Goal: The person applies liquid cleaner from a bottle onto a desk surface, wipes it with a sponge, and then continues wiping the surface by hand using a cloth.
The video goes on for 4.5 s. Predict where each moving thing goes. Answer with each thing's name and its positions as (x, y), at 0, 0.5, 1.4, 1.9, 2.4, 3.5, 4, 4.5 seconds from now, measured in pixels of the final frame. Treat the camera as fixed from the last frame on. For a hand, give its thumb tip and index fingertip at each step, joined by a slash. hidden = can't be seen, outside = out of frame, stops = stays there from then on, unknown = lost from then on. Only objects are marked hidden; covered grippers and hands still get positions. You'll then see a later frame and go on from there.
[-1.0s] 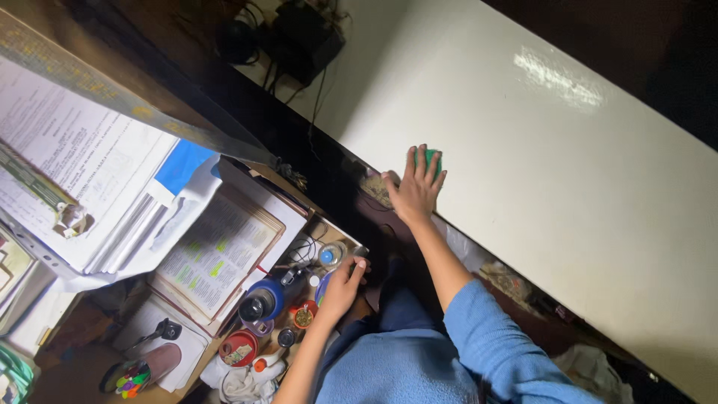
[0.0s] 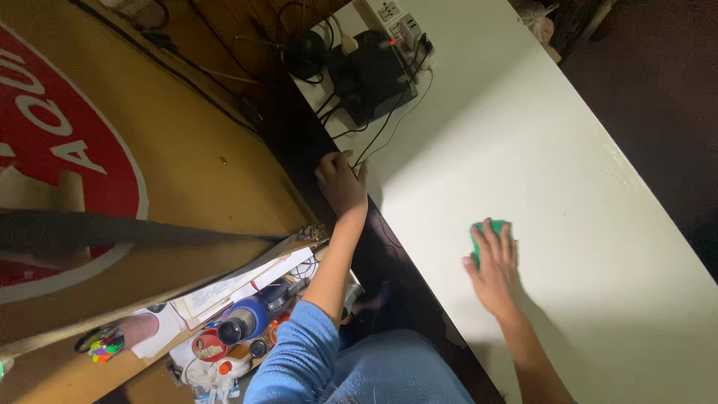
green sponge: (490, 239) (383, 147) (519, 107) (442, 107) (456, 119) (611, 155) (491, 4) (500, 56)
thin black and gray cables: (384, 129) (371, 113) (378, 110) stops
left hand: (363, 166)/(349, 156) (337, 134)/(335, 133) (341, 149)/(339, 148) (345, 153)/(342, 151) (352, 170)/(346, 158) (390, 182)/(395, 176) (359, 192)/(365, 185) (376, 176)/(384, 170)
right hand: (463, 258)/(471, 227) (361, 175)/(364, 144) (479, 117)/(497, 100) (412, 123)/(417, 100) (432, 138)/(442, 111) (561, 143)/(605, 130) (450, 19)/outside (476, 77)/(483, 48)

